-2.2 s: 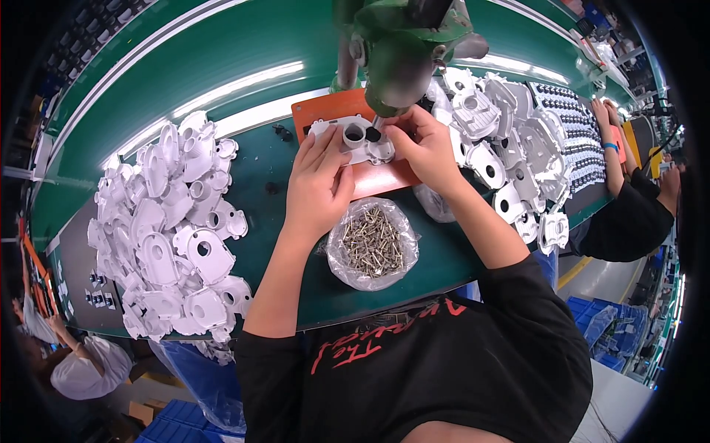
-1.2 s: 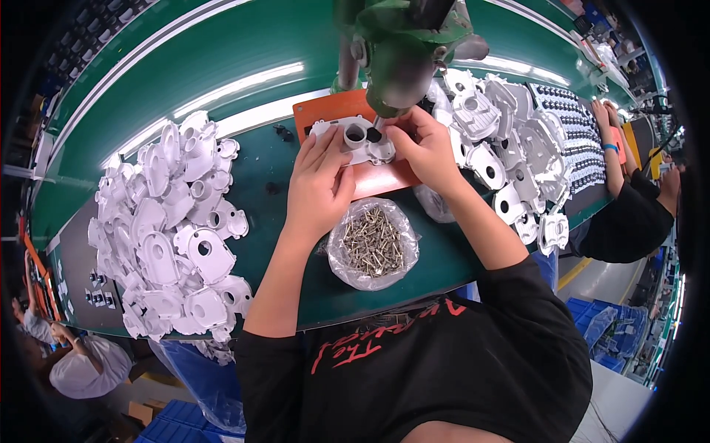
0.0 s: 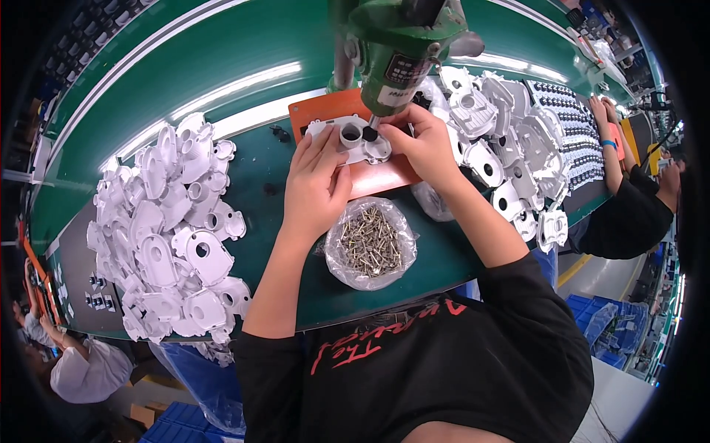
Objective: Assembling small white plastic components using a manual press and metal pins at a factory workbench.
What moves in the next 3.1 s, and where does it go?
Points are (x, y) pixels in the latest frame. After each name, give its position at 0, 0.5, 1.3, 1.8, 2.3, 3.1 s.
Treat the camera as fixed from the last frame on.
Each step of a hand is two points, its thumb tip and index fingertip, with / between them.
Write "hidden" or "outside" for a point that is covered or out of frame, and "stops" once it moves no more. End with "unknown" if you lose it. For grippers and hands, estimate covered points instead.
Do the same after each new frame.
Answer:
right hand: (380, 128)/(381, 121) (377, 132)/(379, 125) (378, 128)/(376, 122) (376, 130)/(379, 124) (377, 131)/(380, 125) (381, 146)/(373, 131)

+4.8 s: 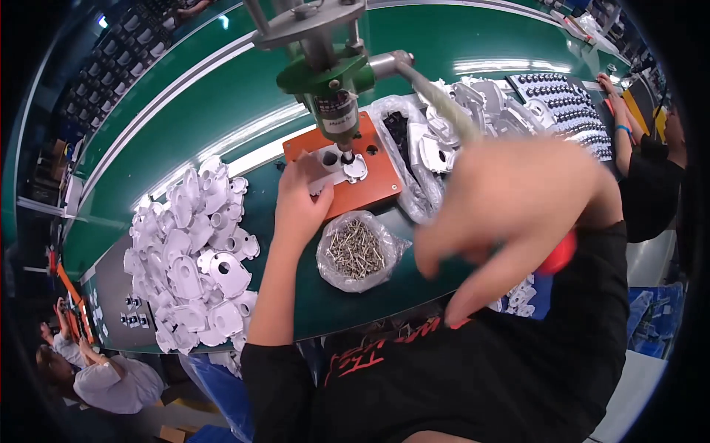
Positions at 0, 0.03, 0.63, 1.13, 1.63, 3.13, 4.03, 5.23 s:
white plastic housing: (331, 166) (329, 167) (265, 133) (247, 79) stops
white plastic housing: hidden hidden hidden (216, 195) (229, 191) (317, 217) (339, 165) (342, 161)
metal press lever with red knob: (449, 109) (449, 95) (387, 27) stops
small black plastic cap: (347, 158) (347, 158) (267, 123) (256, 70) (256, 70) hidden hidden hidden
left hand: (331, 181)/(322, 166) (327, 178)/(317, 162) (271, 146)/(250, 128) (226, 221)/(216, 207) (222, 198)/(215, 192) (319, 231)/(307, 193) (326, 184)/(327, 171) (344, 180)/(339, 173)
right hand: (464, 288)/(461, 246) (476, 241)/(450, 207) (431, 86)/(426, 68) (444, 134)/(440, 105) (453, 144)/(448, 110) (359, 272)/(349, 203) (407, 151)/(397, 136) (371, 150)/(368, 145)

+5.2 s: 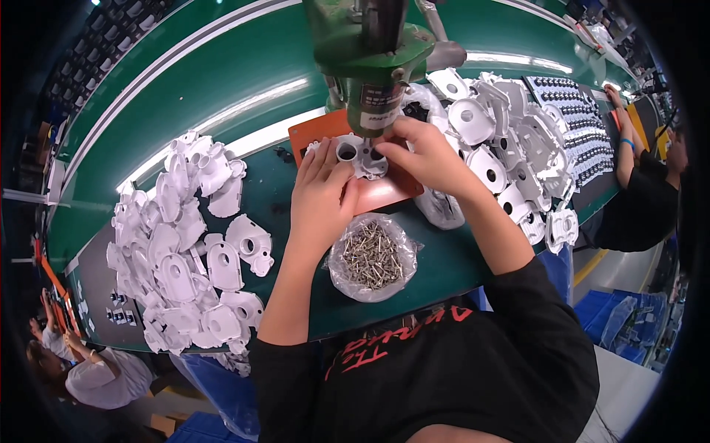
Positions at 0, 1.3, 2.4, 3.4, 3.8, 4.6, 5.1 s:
small black plastic cap: (376, 153) (365, 150) (367, 150) (366, 149) (367, 150) (367, 150) (362, 152)
right hand: (383, 147)/(379, 140) (371, 152)/(368, 132) (394, 193)/(392, 187) (382, 148)/(380, 138) (383, 146)/(382, 139) (379, 152)/(380, 142) (376, 152)/(376, 145)

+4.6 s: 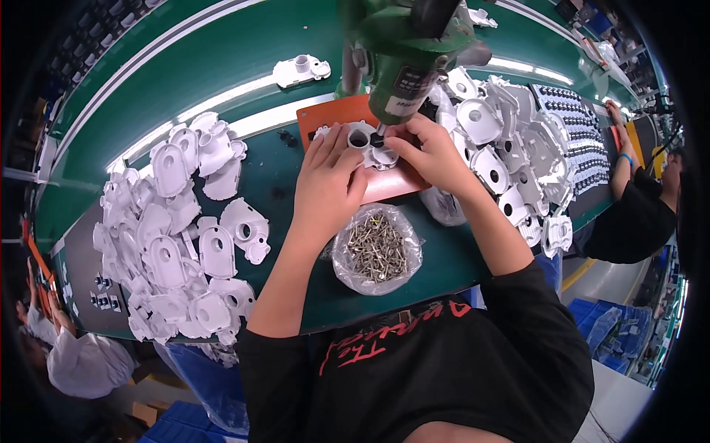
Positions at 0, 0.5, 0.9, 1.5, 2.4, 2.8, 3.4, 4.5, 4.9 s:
left hand: (357, 167)/(354, 156) (352, 169)/(348, 159) (324, 98)/(323, 81) (341, 63)/(336, 37) (300, 136)/(291, 116) (391, 208)/(380, 171) (393, 195)/(384, 166) unknown
right hand: (389, 143)/(390, 133) (386, 142)/(385, 136) (389, 140)/(389, 135) (382, 145)/(384, 138) (383, 143)/(385, 138) (382, 143)/(386, 137) (378, 137)/(380, 128) (384, 136)/(385, 133) (402, 125)/(394, 121)

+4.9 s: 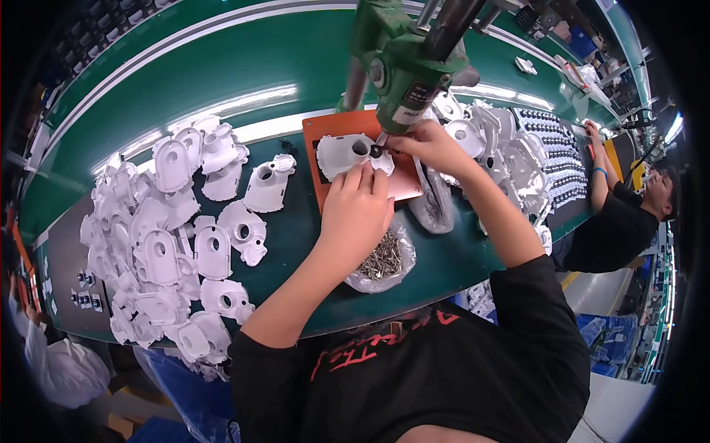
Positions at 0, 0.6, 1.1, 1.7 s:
right hand: (394, 140)/(386, 136) outside outside (494, 297)/(497, 282)

